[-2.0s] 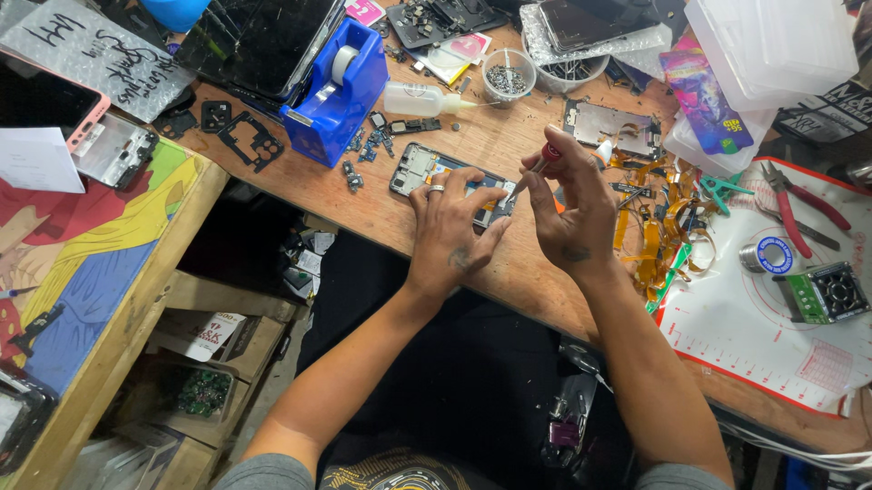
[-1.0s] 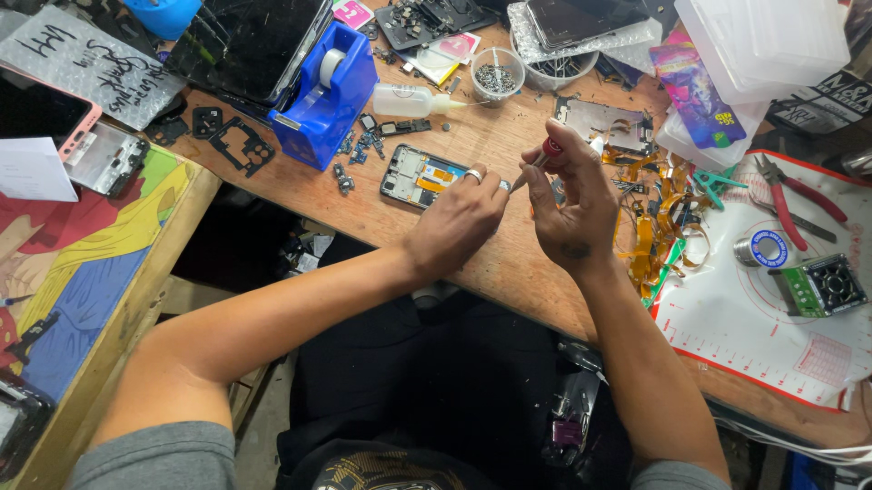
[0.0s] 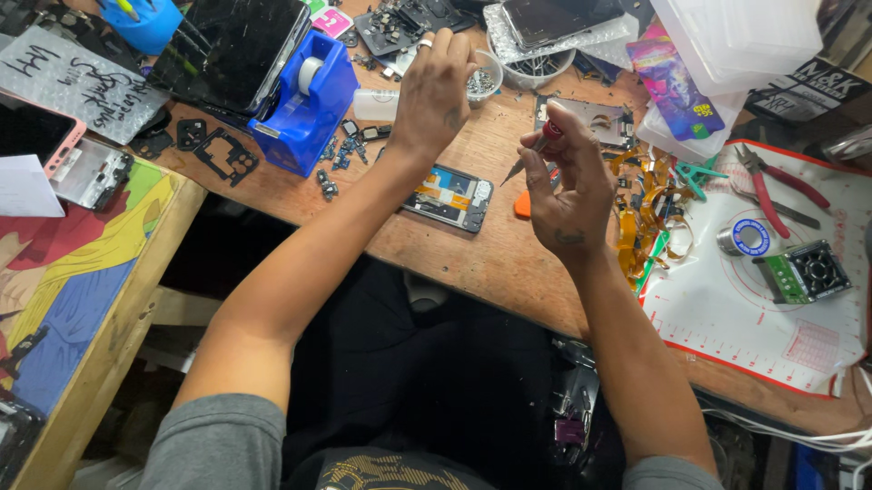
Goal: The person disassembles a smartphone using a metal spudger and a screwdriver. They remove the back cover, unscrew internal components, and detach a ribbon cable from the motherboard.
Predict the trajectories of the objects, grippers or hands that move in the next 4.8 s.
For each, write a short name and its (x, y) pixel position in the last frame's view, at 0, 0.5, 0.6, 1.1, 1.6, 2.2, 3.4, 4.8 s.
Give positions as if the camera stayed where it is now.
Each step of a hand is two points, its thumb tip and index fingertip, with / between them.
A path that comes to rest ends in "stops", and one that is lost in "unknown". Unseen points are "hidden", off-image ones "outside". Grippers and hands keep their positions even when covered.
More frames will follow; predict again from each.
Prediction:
red-handled precision screwdriver: (533, 148) (535, 149) (534, 147) (499, 173) (507, 166) (496, 175) stops
left hand: (468, 63)/(463, 66) (465, 65)/(468, 64) (465, 66)/(467, 66) (475, 239)/(486, 185) (478, 235)/(481, 181) stops
right hand: (525, 155)/(552, 108) (524, 153)/(552, 108) (523, 154)/(551, 108) (494, 180)/(505, 135) (500, 171)/(515, 132) (489, 184)/(500, 142) (482, 190)/(483, 152) (484, 183)/(490, 142)

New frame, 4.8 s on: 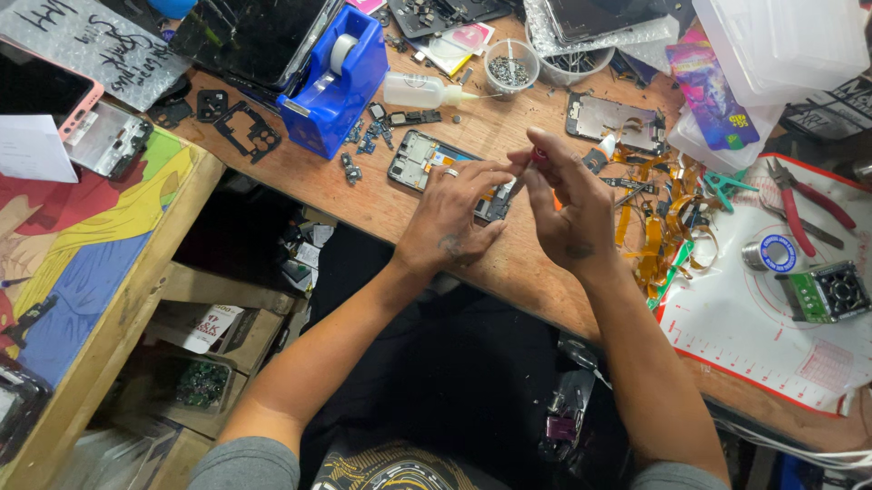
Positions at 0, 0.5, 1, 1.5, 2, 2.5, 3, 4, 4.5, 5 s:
red-handled precision screwdriver: (529, 169) (549, 160) (552, 163) (554, 164) (543, 167) (541, 169) (533, 168) (546, 161) (551, 163) (555, 165)
left hand: (502, 228)/(509, 176) (501, 217)/(504, 189) (509, 208)/(500, 208) (503, 209)/(507, 200) (504, 198)/(500, 194) (487, 201)/(503, 193) (483, 202)/(502, 191) (487, 201)/(502, 193) (504, 201)/(504, 200) (493, 207)/(508, 197)
right hand: (519, 179)/(530, 137) (539, 167)/(562, 123) (541, 167)/(564, 127) (544, 167)/(567, 127) (532, 169)/(553, 129) (530, 170)/(551, 131) (528, 173)/(542, 133) (537, 170)/(556, 127) (540, 168)/(565, 125) (544, 168)/(566, 127)

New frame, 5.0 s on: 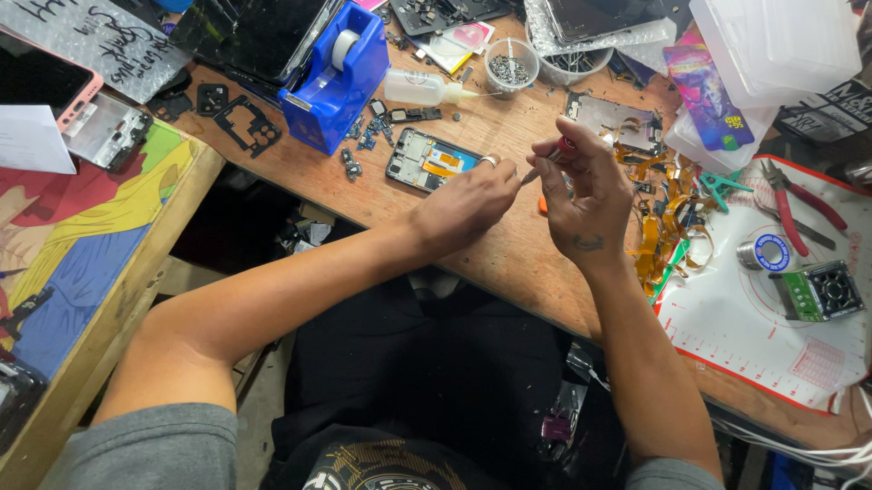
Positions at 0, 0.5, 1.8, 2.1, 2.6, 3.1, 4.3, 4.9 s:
red-handled precision screwdriver: (550, 159) (549, 158) (526, 173) (527, 171) (525, 171) (539, 163) (506, 182) (509, 170)
left hand: (490, 203)/(504, 193) (493, 196)/(498, 193) (488, 188)/(498, 181) (487, 188)/(499, 181) (487, 186)/(499, 181) (485, 187)/(497, 180) (484, 190)/(499, 179) (480, 187)/(502, 168)
right hand: (539, 163)/(561, 122) (539, 161)/(563, 121) (523, 170)/(533, 127) (524, 168)/(536, 129) (518, 177)/(529, 132) (541, 163)/(550, 123) (491, 186)/(510, 147) (505, 180)/(513, 143)

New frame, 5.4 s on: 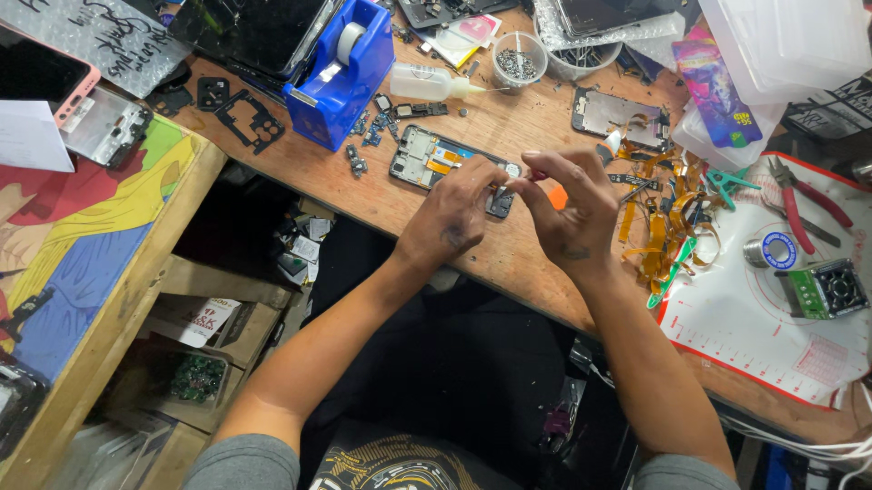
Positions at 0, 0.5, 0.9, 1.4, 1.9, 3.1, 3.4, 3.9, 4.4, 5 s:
red-handled precision screwdriver: (525, 178) (527, 175) (542, 168) (529, 178) (515, 188) (514, 181) (515, 181) (515, 183) (536, 176) (537, 174)
left hand: (488, 192)/(504, 180) (487, 194)/(506, 179) (487, 192)/(506, 179) (487, 191)/(506, 182) (485, 195)/(504, 183) (486, 189)/(502, 180) (487, 191)/(506, 176) (487, 191)/(503, 177) (485, 194)/(502, 186) (500, 220)/(495, 207)
right hand: (511, 184)/(528, 148) (519, 183)/(532, 141) (539, 169)/(559, 130) (522, 183)/(535, 144) (503, 198)/(519, 165) (505, 194)/(514, 153) (504, 191)/(519, 152) (502, 198)/(522, 153) (522, 179)/(541, 143) (522, 180)/(541, 144)

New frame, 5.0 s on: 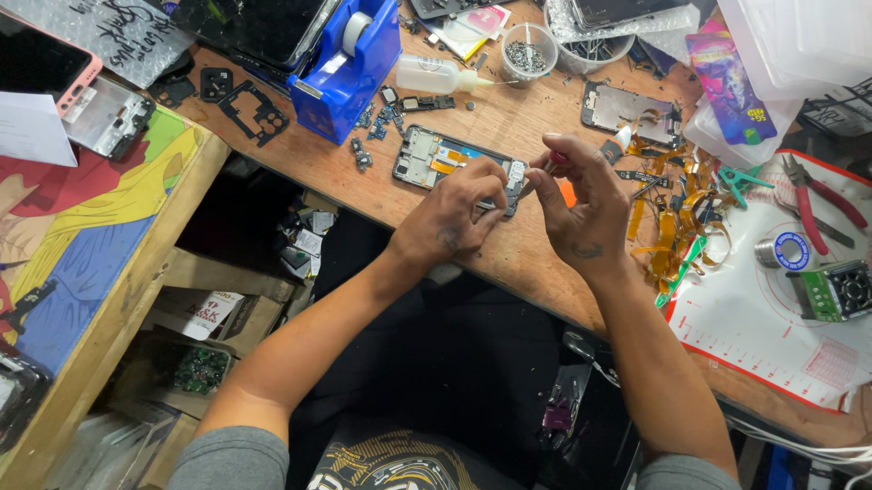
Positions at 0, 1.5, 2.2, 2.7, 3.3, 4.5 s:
red-handled precision screwdriver: (544, 170) (540, 183) (547, 173) (531, 178) (530, 182) (574, 154)
left hand: (506, 217)/(501, 204) (504, 208)/(496, 200) (520, 32)/(522, 28) (490, 179)/(514, 160) (486, 188)/(509, 171) (505, 196)/(511, 186)
right hand: (529, 176)/(549, 139) (531, 188)/(533, 145) (529, 187)/(540, 138) (521, 189)/(534, 145) (517, 189)/(527, 152) (570, 160)/(597, 119)

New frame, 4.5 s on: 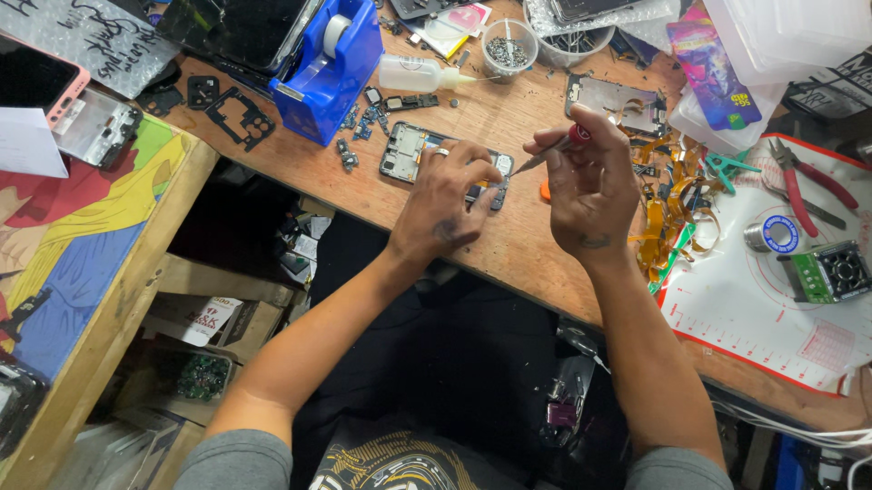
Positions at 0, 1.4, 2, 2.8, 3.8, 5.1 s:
red-handled precision screwdriver: (553, 148) (557, 151) (567, 151) (536, 158) (529, 163) (551, 153)
left hand: (490, 193)/(495, 183) (494, 191)/(497, 190) (526, 47)/(496, 54) (468, 190)/(505, 160) (468, 194)/(501, 160) (492, 198)/(492, 193)
right hand: (551, 154)/(573, 113) (553, 154)/(577, 113) (561, 151)/(588, 110) (526, 168)/(547, 128) (518, 168)/(538, 121) (545, 156)/(568, 110)

